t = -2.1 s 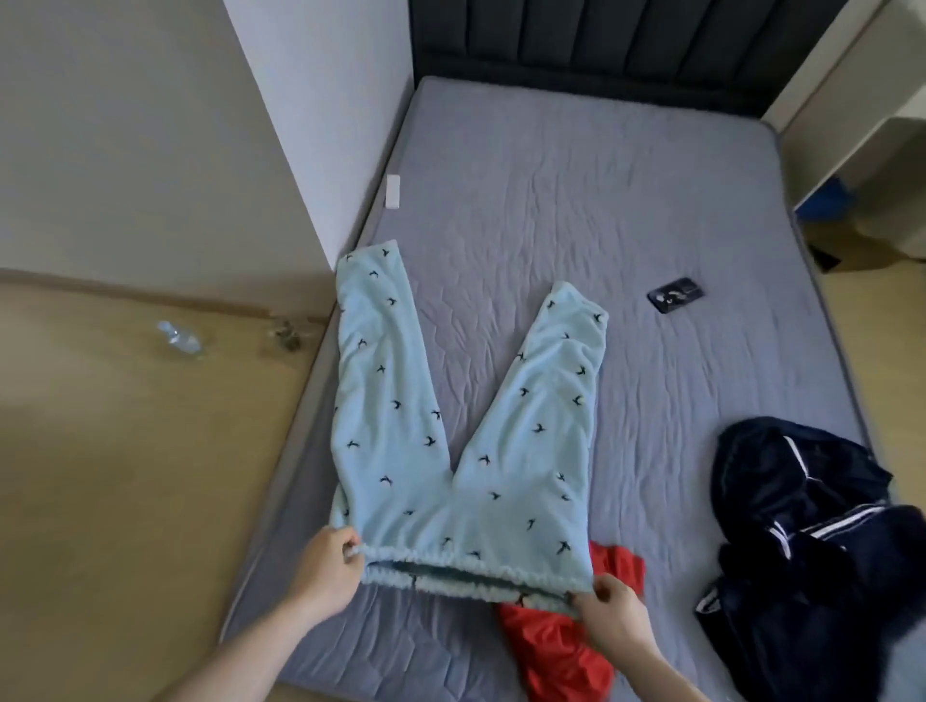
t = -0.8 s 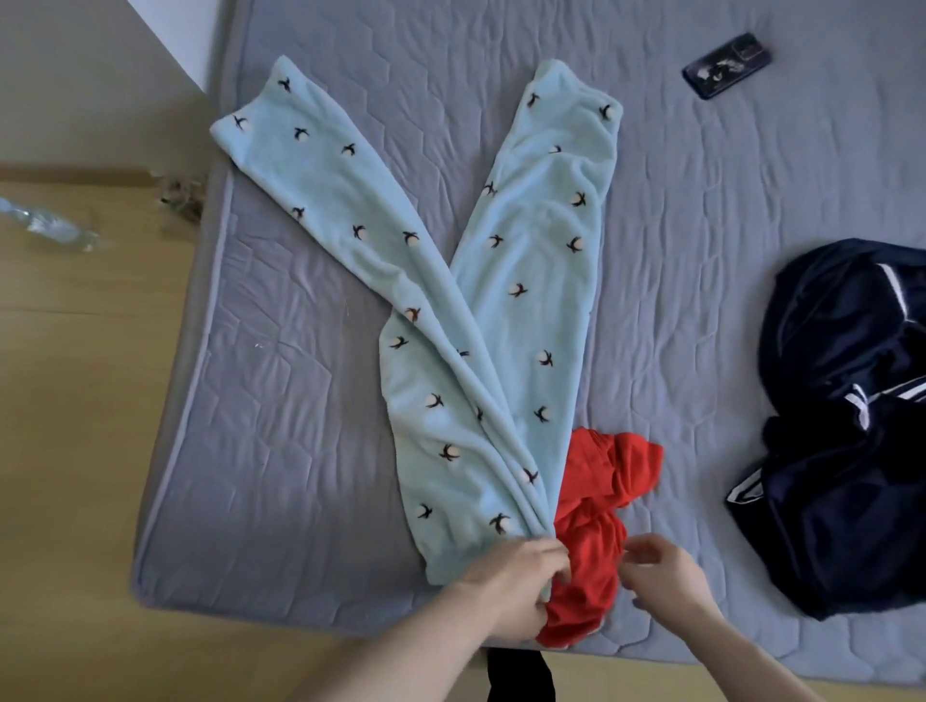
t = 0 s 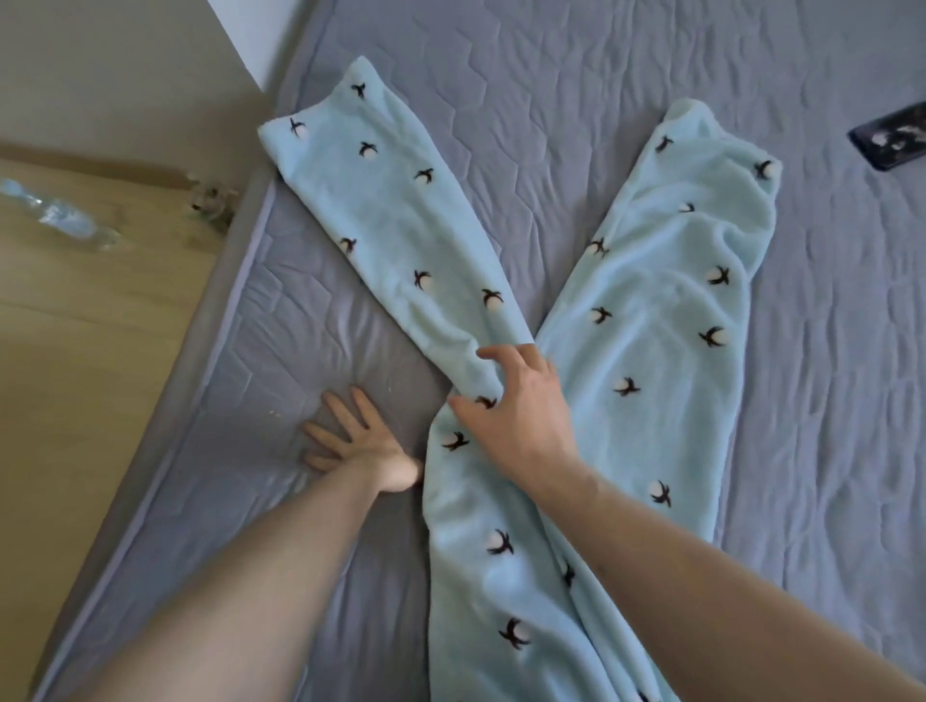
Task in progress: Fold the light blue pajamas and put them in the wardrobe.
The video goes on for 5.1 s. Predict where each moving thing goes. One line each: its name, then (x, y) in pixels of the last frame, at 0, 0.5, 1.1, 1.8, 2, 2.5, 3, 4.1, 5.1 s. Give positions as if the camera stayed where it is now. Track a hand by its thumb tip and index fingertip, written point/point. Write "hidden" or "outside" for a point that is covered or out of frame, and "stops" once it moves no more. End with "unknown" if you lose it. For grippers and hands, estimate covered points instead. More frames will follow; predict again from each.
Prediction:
light blue pajama pants: (557, 412) (565, 376) (602, 432) (609, 409) (608, 408) (610, 418) (608, 400) (590, 467) (548, 557)
left hand: (423, 451)/(350, 393) (426, 445)/(339, 392) (440, 452)/(342, 388) (451, 457)/(343, 405) (451, 455)/(351, 409) (430, 428)/(360, 379) (448, 456)/(350, 386) (439, 578)/(399, 535) outside
right hand: (455, 394)/(482, 349) (646, 339)/(625, 350) (593, 344)/(610, 283) (813, 186)/(814, 203) (722, 281)/(805, 250) (699, 285)/(721, 251) (747, 144)/(862, 61) (608, 669)/(702, 646) outside

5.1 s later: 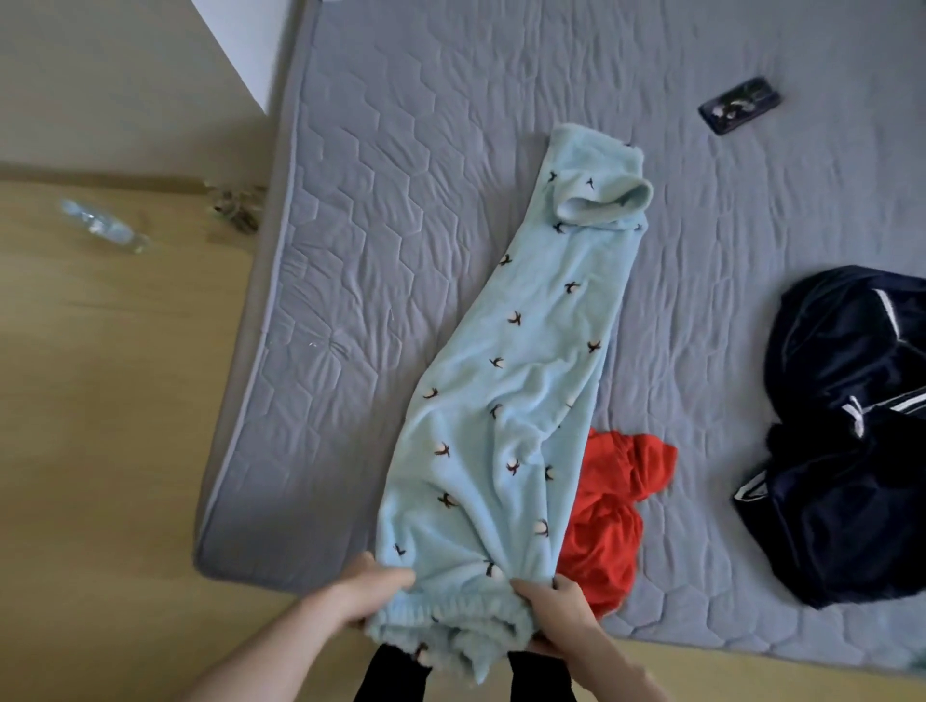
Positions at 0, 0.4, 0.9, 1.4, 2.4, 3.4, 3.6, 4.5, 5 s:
light blue pajama pants: (499, 398) (541, 336) (540, 335) (538, 348) (529, 469) (537, 366) (532, 370) outside hidden
left hand: (417, 579)/(392, 577) (478, 361)/(461, 375) (452, 413)/(412, 410) (461, 415)/(437, 418) (453, 451)/(449, 475) (505, 352)/(462, 362) (512, 364)/(493, 361) (131, 683)/(268, 373) unknown
right hand: (507, 589)/(518, 592) (600, 424)/(593, 424) (551, 437)/(588, 441) (555, 439)/(562, 442) (604, 511)/(604, 522) (575, 350)/(611, 359) (555, 356)/(588, 349) (429, 649)/(385, 463) unknown

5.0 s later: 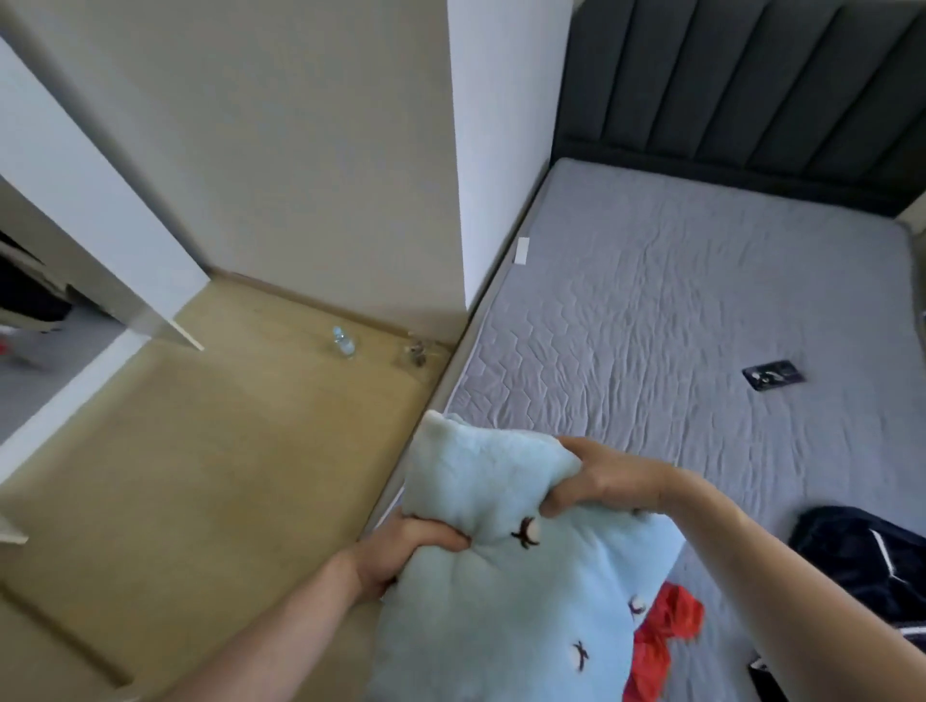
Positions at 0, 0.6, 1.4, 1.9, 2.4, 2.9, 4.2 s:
light blue pajama pants: (514, 564) (104, 595) outside outside outside outside outside
left hand: (466, 558)/(478, 529) (77, 561)/(138, 503) outside outside outside outside outside
right hand: (538, 509)/(516, 462) (309, 440)/(320, 435) outside outside outside outside outside

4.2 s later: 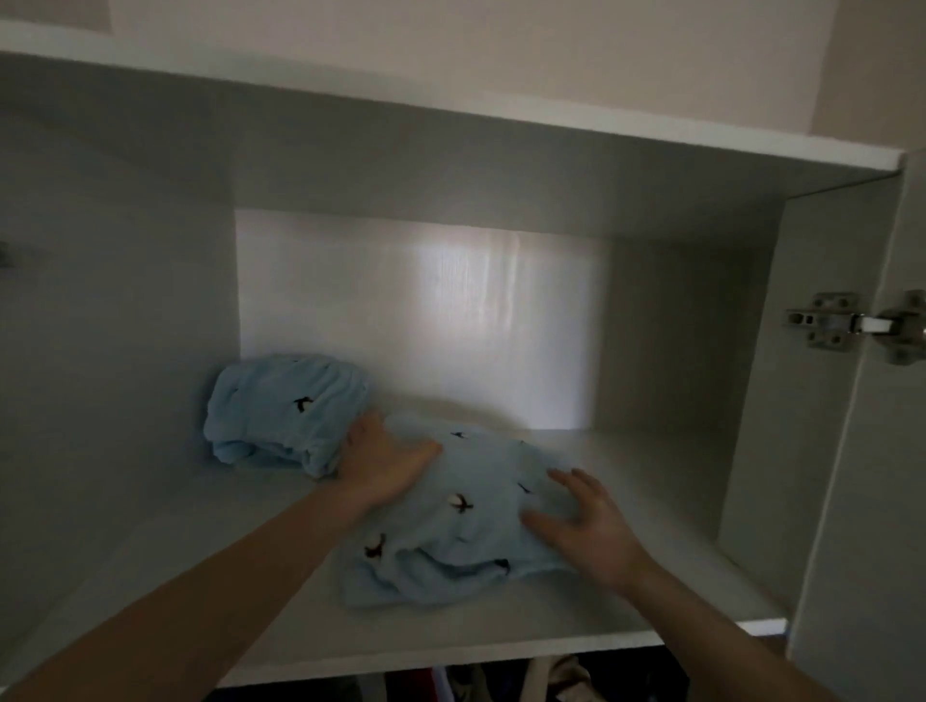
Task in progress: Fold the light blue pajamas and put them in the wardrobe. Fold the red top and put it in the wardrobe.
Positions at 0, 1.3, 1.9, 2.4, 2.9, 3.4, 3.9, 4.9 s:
light blue pajama pants: (460, 510) (467, 417) (466, 417) (465, 425) (438, 432) hidden hidden hidden
left hand: (446, 438)/(387, 406) (466, 464)/(447, 422) (464, 461)/(443, 420) (464, 464)/(442, 426) (541, 586)/(563, 519) unknown
right hand: (522, 512)/(548, 468) (480, 457)/(492, 428) (481, 457)/(498, 428) (491, 519)/(508, 491) (534, 676)/(568, 604) unknown

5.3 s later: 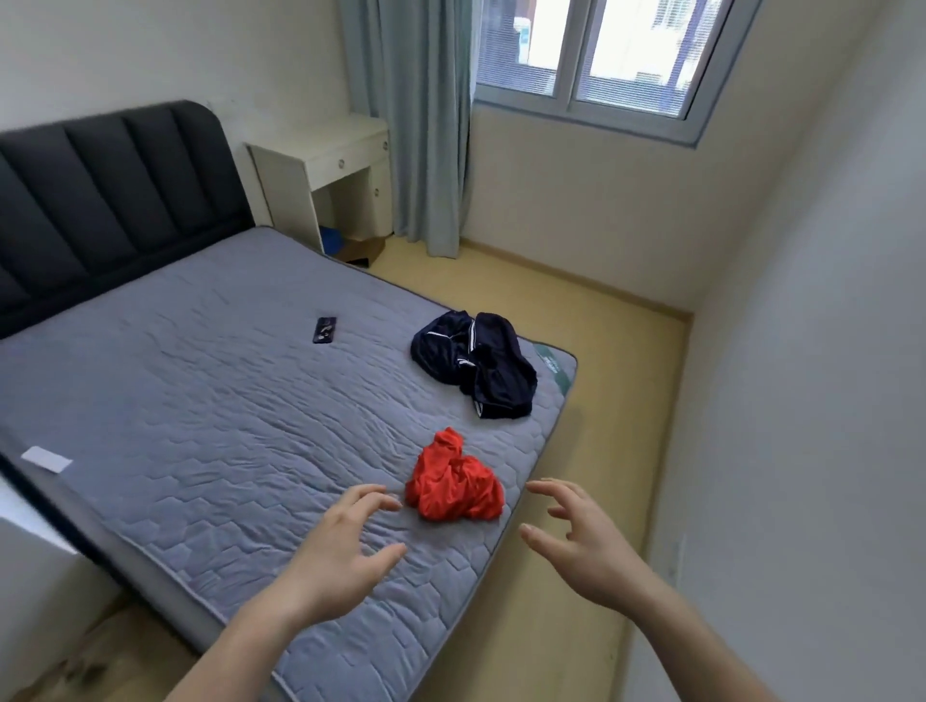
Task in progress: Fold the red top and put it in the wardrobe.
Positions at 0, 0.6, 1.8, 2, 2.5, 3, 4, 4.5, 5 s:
red polo shirt: (453, 482) (453, 482) (452, 475) (440, 453) (368, 421) (417, 511) (416, 526) (415, 515) (389, 475)
left hand: (404, 547)/(405, 511) (410, 450)/(402, 441) (446, 487)/(433, 492) (402, 471)/(400, 469) (320, 492)/(314, 480) (429, 582)/(425, 602) (371, 555)/(359, 559) (417, 568)/(394, 591) (328, 506)/(327, 515)
right hand: (521, 525)/(523, 484) (498, 398)/(495, 382) (478, 473)/(480, 472) (463, 434)/(464, 433) (413, 380)/(412, 375) (480, 472)/(478, 470) (391, 489)/(386, 464) (437, 490)/(445, 478) (390, 420)/(393, 422)

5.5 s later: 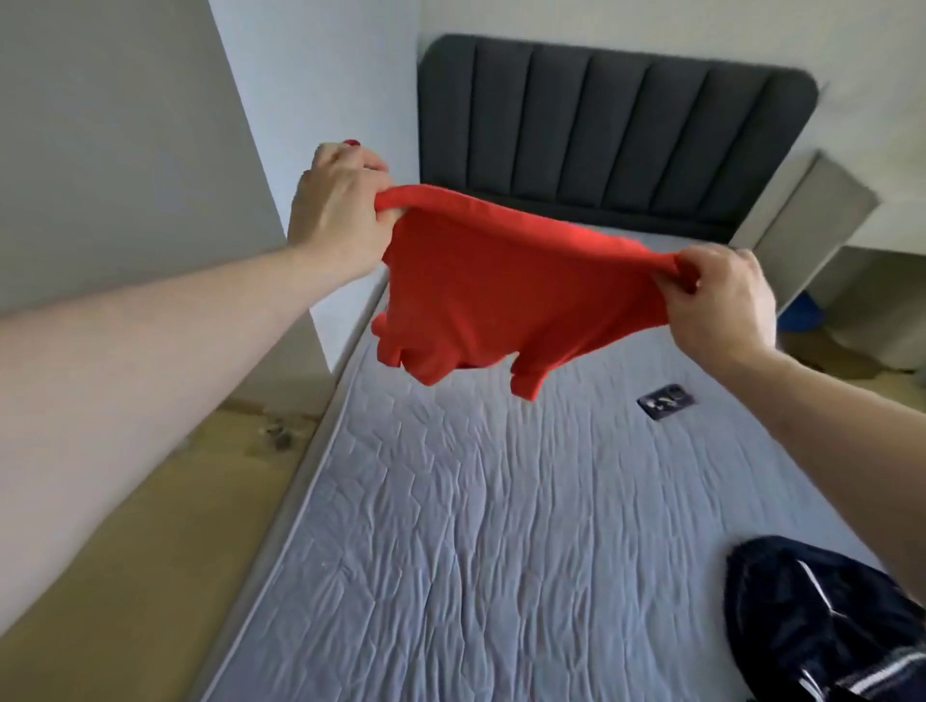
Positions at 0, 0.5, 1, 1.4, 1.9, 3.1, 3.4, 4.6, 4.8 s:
red polo shirt: (506, 287) (487, 454) (471, 662) (468, 695) outside (517, 696) outside outside outside
left hand: (400, 196)/(390, 198) (383, 512)/(362, 513) outside outside (393, 614)/(381, 603) (524, 574)/(516, 574) (599, 606)/(589, 571) outside outside
right hand: (667, 273)/(669, 283) (591, 533)/(617, 546) outside outside (531, 688)/(541, 652) (603, 701)/(618, 658) outside/(633, 700) outside outside

